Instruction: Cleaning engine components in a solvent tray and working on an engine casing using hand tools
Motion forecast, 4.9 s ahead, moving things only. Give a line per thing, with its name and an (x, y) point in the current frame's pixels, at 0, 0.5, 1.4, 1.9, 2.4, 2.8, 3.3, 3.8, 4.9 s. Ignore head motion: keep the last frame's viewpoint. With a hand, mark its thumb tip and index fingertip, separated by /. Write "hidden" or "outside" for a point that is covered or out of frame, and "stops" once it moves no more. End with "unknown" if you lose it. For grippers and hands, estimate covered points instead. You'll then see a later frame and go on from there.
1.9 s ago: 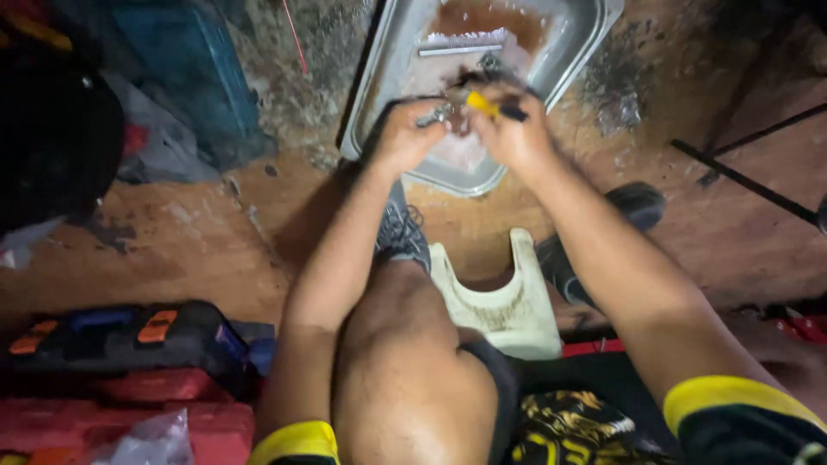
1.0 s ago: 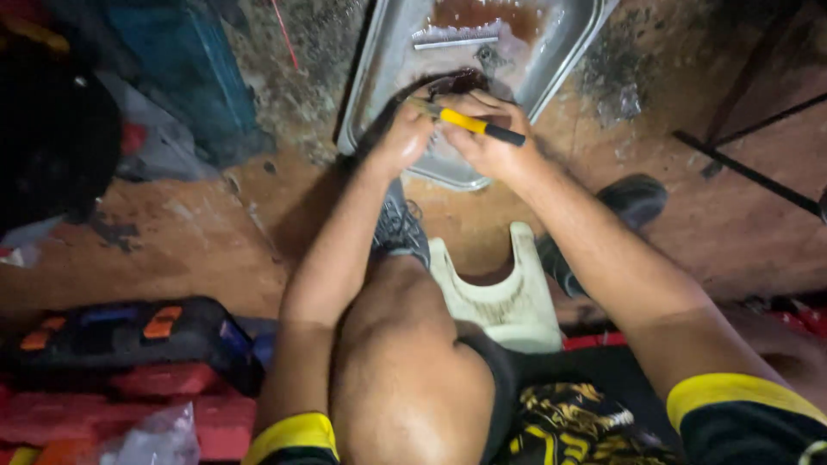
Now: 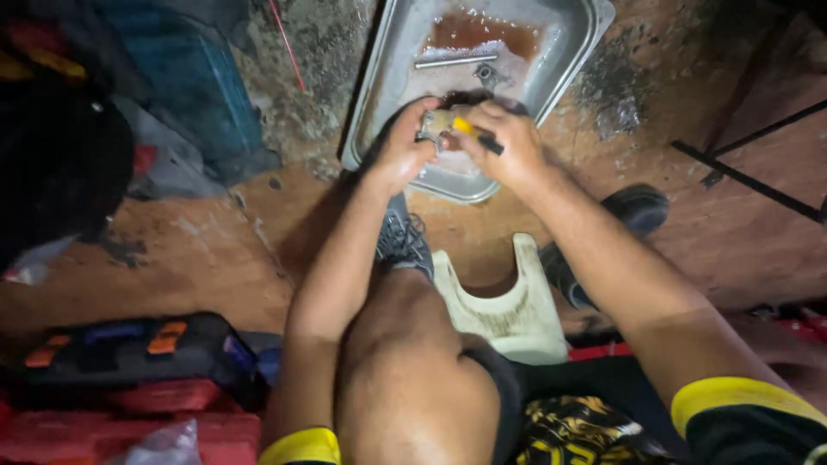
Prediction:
yellow-handled paintbrush: (464, 127) (467, 125) (483, 117) (482, 103) (474, 133) (466, 140) (464, 129) (453, 139) (476, 193)
metal shift fork: (428, 129) (427, 122) (424, 125) (421, 137) (423, 128) (426, 131) (428, 112) hidden hidden
left hand: (435, 144)/(438, 95) (444, 138)/(436, 98) (448, 133)/(437, 101) (426, 119)/(439, 115) (422, 109)/(430, 112) (439, 110)/(434, 102) (451, 137)/(449, 104) (444, 146)/(441, 99) (424, 143)/(417, 117)
right hand: (452, 129)/(448, 110) (442, 129)/(446, 120) (458, 121)/(462, 107) (446, 106)/(463, 106) (467, 135)/(470, 121) (444, 140)/(445, 126) (444, 129)/(455, 121) (437, 143)/(444, 129) (587, 231)/(584, 207)

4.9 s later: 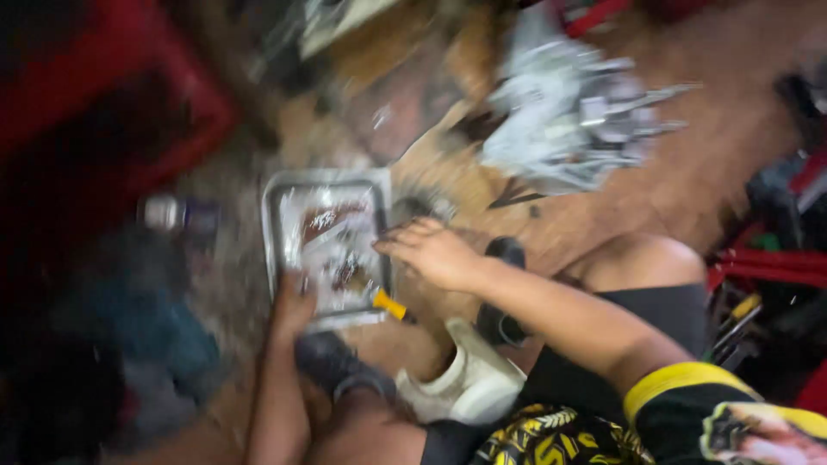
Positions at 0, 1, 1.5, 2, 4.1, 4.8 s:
metal shift fork: hidden hidden (191, 338) (207, 326) (52, 428) (33, 434)
right hand: (403, 264)/(391, 253) outside outside outside (609, 129)/(540, 21) outside

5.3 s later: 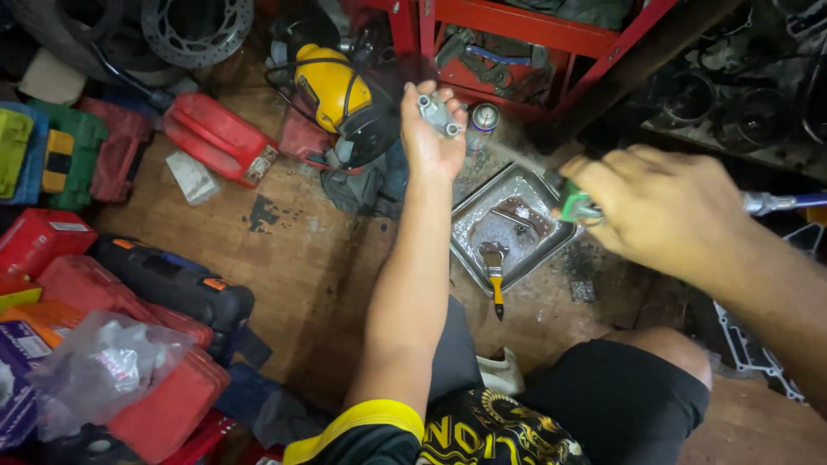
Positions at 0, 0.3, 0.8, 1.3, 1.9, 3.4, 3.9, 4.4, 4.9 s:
metal shift fork: (438, 115) (431, 116) (452, 119) (448, 115) (440, 106) (444, 116) (449, 114) (453, 112) (457, 109)
green air blow gun with blue hose: (576, 203) (575, 196) (575, 173) (592, 170) (589, 173) (583, 154) (643, 166) (629, 147) (610, 162)
left hand: (409, 88)/(426, 91) (406, 86)/(423, 90) (428, 87)/(447, 85) (428, 85)/(444, 80) (427, 82)/(438, 68) (431, 84)/(455, 77) (510, 143)/(501, 138) (490, 120)/(497, 109) (433, 73)/(449, 71)
right hand: (580, 216)/(575, 169) (560, 205)/(575, 154) (552, 196)/(563, 150) (562, 203)/(570, 154) (569, 202)/(578, 157) (562, 179)/(595, 141) (610, 196)/(663, 174) (594, 190)/(637, 152) (588, 191)/(619, 153)

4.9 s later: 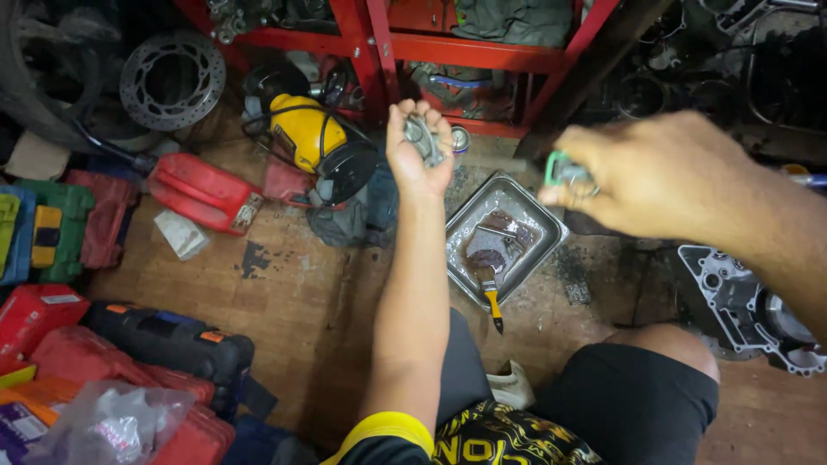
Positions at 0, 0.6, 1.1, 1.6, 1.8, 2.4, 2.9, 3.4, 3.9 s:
metal shift fork: (423, 138) (421, 128) (453, 135) (433, 126) (440, 131) (459, 141) (451, 167) (470, 175) (562, 56)
green air blow gun with blue hose: (563, 171) (559, 169) (574, 158) (567, 193) (595, 211) (628, 255) (636, 289) (666, 305) (662, 261)
left hand: (395, 108)/(409, 105) (399, 107)/(415, 97) (420, 97)/(453, 108) (412, 92)/(423, 94) (422, 94)/(432, 94) (445, 105)/(459, 111) (449, 135)/(457, 138) (462, 138)/(475, 148) (586, 58)/(591, 36)
right hand: (548, 200)/(571, 161) (547, 201)/(563, 155) (557, 184)/(584, 140) (572, 211)/(595, 181) (595, 222)/(617, 197) (629, 264)/(652, 246) (644, 303)/(639, 286) (677, 309)/(671, 292) (665, 265)/(666, 249)

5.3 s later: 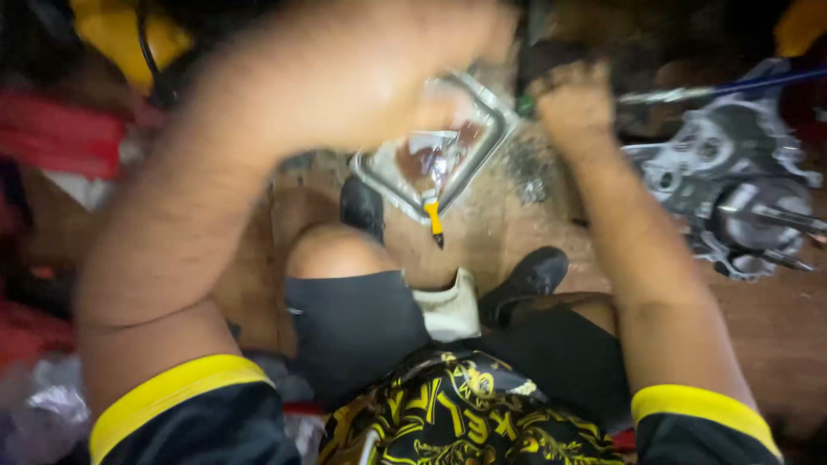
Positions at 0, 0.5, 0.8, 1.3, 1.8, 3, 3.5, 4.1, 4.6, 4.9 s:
yellow-handled paintbrush: (433, 212) (433, 212) (424, 200) (445, 160) (438, 150) (428, 164) (427, 157) (445, 160) (421, 170) (418, 170)
metal shift fork: hidden hidden hidden (399, 156) (406, 159) (414, 171) stops
left hand: (474, 112)/(488, 55) (440, 137)/(442, 135) (422, 150)/(443, 138) (396, 158)/(401, 141) (408, 172)/(412, 145) (416, 175)/(420, 158) (421, 177)/(421, 156) (414, 169)/(415, 152) (410, 171)/(416, 158) (415, 169)/(418, 161)
right hand: (545, 94)/(537, 89) (426, 203)/(420, 196) (412, 213)/(400, 209) (436, 164)/(435, 157) (416, 146)/(419, 139) (403, 160)/(405, 155) (414, 150)/(420, 149) (433, 152)/(441, 150) (405, 164)/(410, 161) (406, 161)/(405, 157)

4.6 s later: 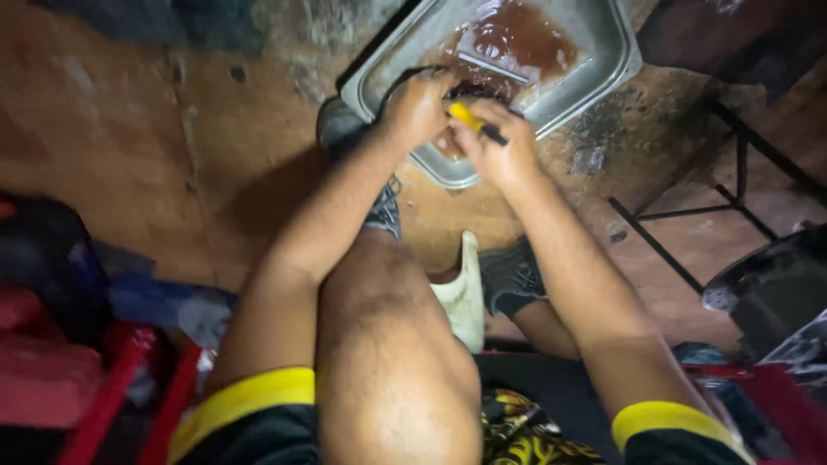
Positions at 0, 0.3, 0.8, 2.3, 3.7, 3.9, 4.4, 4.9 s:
yellow-handled paintbrush: (467, 118) (465, 119) (480, 109) (487, 104) (478, 102) (484, 95) (482, 110) (483, 115)
left hand: (444, 105)/(457, 86) (452, 103)/(458, 88) (445, 108)/(453, 83) (453, 111)/(459, 82) (456, 108)/(454, 85) (449, 104)/(441, 90) stops
right hand: (455, 122)/(461, 113) (461, 122)/(458, 111) (470, 115)/(473, 113) (474, 108)/(477, 100) (477, 103)/(479, 103) (484, 101)/(487, 89) (471, 115)/(473, 100) (465, 118)/(465, 104)

